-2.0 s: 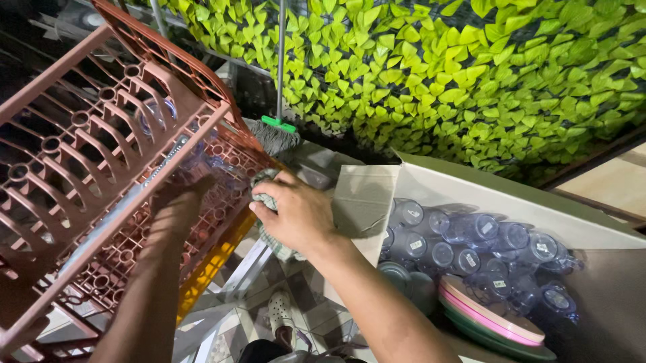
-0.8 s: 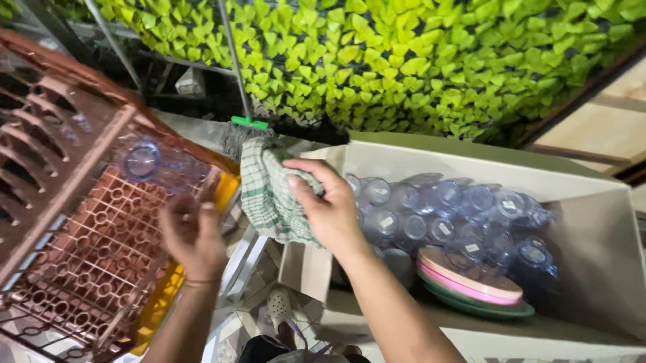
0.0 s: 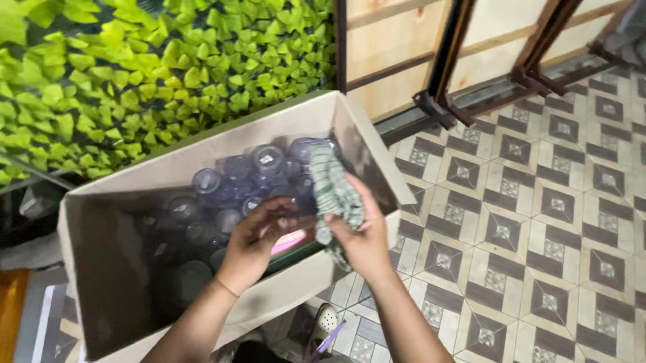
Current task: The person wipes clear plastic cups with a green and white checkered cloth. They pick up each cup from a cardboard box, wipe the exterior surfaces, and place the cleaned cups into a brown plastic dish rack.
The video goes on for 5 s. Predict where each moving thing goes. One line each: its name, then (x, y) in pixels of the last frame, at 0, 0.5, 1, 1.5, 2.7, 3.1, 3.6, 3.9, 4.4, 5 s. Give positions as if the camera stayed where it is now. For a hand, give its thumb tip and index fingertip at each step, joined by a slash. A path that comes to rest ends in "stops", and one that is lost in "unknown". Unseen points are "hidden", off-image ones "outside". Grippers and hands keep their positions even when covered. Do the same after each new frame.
green and white checkered cloth: (334, 197) (398, 199) (408, 199) (436, 208) (495, 236) (468, 265) (466, 260) (455, 258) (472, 247) (490, 235)
clear bluish plastic cup with handle: (324, 191) (328, 200) (336, 197) (370, 199) (455, 230) (452, 230) (445, 225) (443, 223) (455, 216) (455, 204)
left hand: (284, 223)/(288, 201) (332, 216)/(323, 185) (339, 212)/(335, 182) (350, 165)/(366, 144) (459, 204)/(473, 190) (451, 197)/(472, 187) (440, 198)/(457, 188) (458, 224)/(456, 181) (465, 231)/(465, 195) (472, 229)/(458, 191)
right hand: (324, 217)/(340, 174) (384, 212)/(412, 178) (392, 214)/(422, 182) (418, 228)/(452, 193) (482, 242)/(514, 221) (461, 244)/(486, 224) (481, 229)/(499, 215) (471, 240)/(484, 222) (484, 236)/(501, 218) (469, 255)/(498, 230)

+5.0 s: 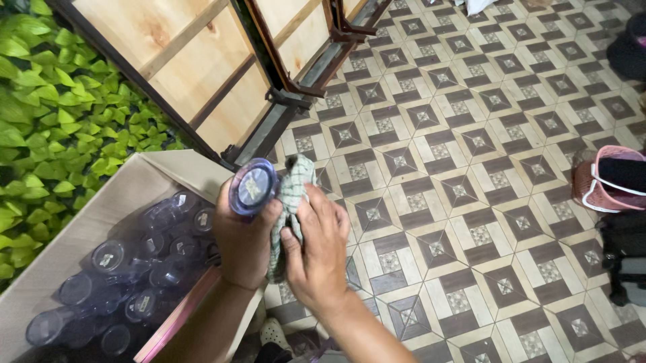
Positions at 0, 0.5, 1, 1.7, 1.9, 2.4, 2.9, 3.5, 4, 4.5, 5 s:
green and white checkered cloth: (291, 202) (292, 213) (299, 210) (322, 276) (299, 268) (300, 252) (297, 252) (296, 258) (314, 279) (297, 237) (299, 258)
clear bluish plastic cup with handle: (256, 194) (256, 200) (256, 201) (285, 232) (292, 213) (272, 202) (263, 198) (263, 205) (264, 219) (266, 205) (263, 206)
left hand: (281, 204)/(266, 178) (260, 206)/(252, 185) (255, 195)/(251, 182) (294, 236)/(280, 195) (291, 217)/(267, 189) (270, 206)/(275, 179) (257, 201)/(267, 179) (268, 213)/(252, 177) (257, 221)/(255, 175) (283, 212)/(266, 176) (280, 214)/(269, 185)
right hand: (288, 227)/(292, 194) (293, 223)/(298, 200) (302, 233)/(307, 207) (311, 199)/(290, 196) (323, 216)/(306, 204) (309, 205)/(304, 188) (311, 217)/(307, 194) (316, 212)/(302, 200) (316, 204)/(294, 203) (310, 207)/(308, 198) (308, 226)/(306, 222)

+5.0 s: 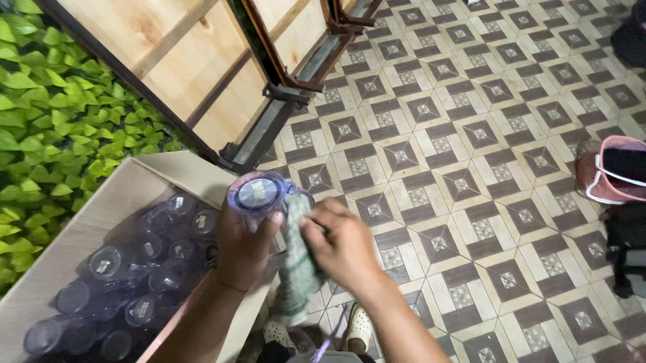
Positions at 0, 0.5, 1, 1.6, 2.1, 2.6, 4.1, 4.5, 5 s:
green and white checkered cloth: (297, 257) (315, 202) (319, 207) (318, 248) (325, 207) (287, 198) (317, 222) (303, 191) (315, 261)
clear bluish plastic cup with handle: (259, 205) (272, 215) (278, 218) (277, 228) (283, 228) (284, 230) (282, 216) (282, 251) (269, 265)
left hand: (277, 213)/(266, 184) (279, 216)/(269, 182) (291, 225)/(280, 189) (289, 239)/(291, 199) (292, 232)/(293, 199) (297, 227)/(289, 200) (311, 235)/(303, 197) (302, 234)/(296, 211) (292, 251)/(300, 208)
right hand: (306, 225)/(304, 221) (315, 205)/(322, 193) (319, 206)/(317, 193) (309, 210)/(302, 210) (315, 230)/(317, 203) (296, 226)/(290, 201) (330, 234)/(308, 211) (301, 248)/(283, 225) (303, 231)/(277, 217)

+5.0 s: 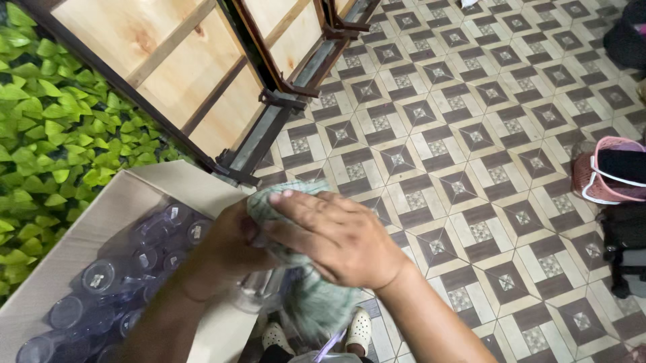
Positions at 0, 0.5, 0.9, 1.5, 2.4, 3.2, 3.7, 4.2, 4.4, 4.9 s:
green and white checkered cloth: (308, 267) (318, 205) (301, 274) (311, 274) (324, 288) (318, 290) (296, 274) (301, 276) (337, 273) (333, 260)
clear bluish plastic cup with handle: (262, 272) (264, 231) (280, 234) (275, 229) (275, 224) (278, 235) (257, 208) (277, 230) (298, 241) (291, 245)
left hand: (285, 257)/(293, 212) (294, 239)/(266, 200) (292, 253)/(269, 193) (293, 235)/(273, 193) (258, 202)/(280, 212) (264, 207)/(279, 198) (223, 186)/(266, 188) (247, 204)/(282, 198) (261, 214)/(294, 204) (257, 212)/(291, 195)
right hand: (295, 237)/(268, 224) (266, 233)/(265, 192) (297, 208)/(290, 199) (311, 222)/(311, 187) (305, 234)/(291, 222) (306, 244)/(306, 223) (296, 259)/(291, 237) (310, 249)/(309, 232) (317, 207)/(318, 194) (309, 218)/(304, 204)

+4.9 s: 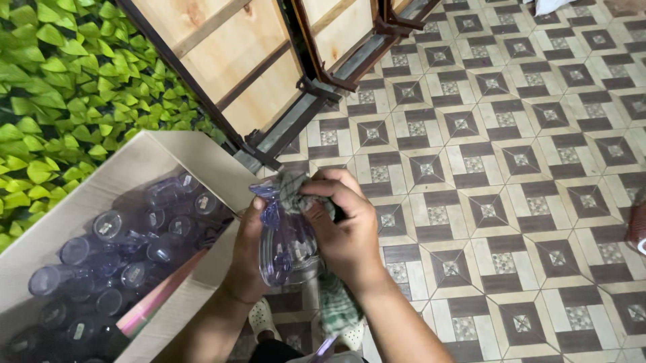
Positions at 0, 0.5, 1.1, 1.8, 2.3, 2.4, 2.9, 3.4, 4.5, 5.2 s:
green and white checkered cloth: (323, 252) (272, 197) (261, 201) (289, 225) (296, 230) (303, 228) (310, 233) (296, 232) (298, 287) (269, 200)
clear bluish plastic cup with handle: (285, 230) (233, 182) (234, 202) (249, 211) (257, 216) (257, 208) (262, 221) (251, 224) (253, 232) (220, 182)
left hand: (258, 192)/(295, 182) (203, 176)/(237, 181) (202, 151)/(246, 166) (232, 175)/(251, 172) (236, 167)/(255, 170) (245, 184)/(253, 173) (236, 184)/(257, 185) (231, 182)/(253, 183) (240, 250)/(223, 213) (194, 162)/(220, 165)
right hand: (308, 207)/(305, 193) (248, 248)/(221, 225) (260, 224)/(243, 207) (303, 208)/(301, 199) (321, 213)/(312, 196) (306, 201)/(323, 192) (325, 208)/(327, 195) (305, 218)/(315, 201) (308, 199)/(299, 201) (289, 235)/(287, 192)

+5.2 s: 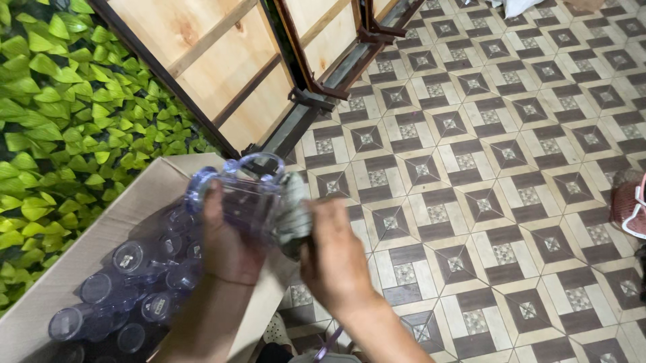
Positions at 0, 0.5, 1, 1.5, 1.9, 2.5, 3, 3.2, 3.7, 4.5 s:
green and white checkered cloth: (291, 214) (272, 221) (254, 215) (256, 218) (253, 230) (253, 223) (258, 211) (263, 229) (265, 206) (247, 205)
clear bluish plastic cup with handle: (240, 200) (248, 209) (239, 205) (246, 202) (250, 205) (256, 210) (260, 198) (256, 207) (265, 194) (248, 196)
left hand: (215, 182)/(239, 183) (219, 191)/(248, 190) (211, 186)/(244, 183) (218, 180)/(249, 178) (231, 188)/(263, 183) (252, 193)/(244, 158) (231, 190)/(241, 176) (225, 187)/(249, 147) (186, 176)/(240, 170) (226, 182)/(262, 170)
right hand: (312, 247)/(309, 204) (268, 249)/(249, 230) (271, 265)/(249, 237) (279, 256)/(276, 227) (256, 284)/(241, 203) (257, 267)/(243, 214) (272, 255)/(255, 190) (272, 281)/(264, 206) (275, 267)/(274, 179) (272, 261)/(249, 206)

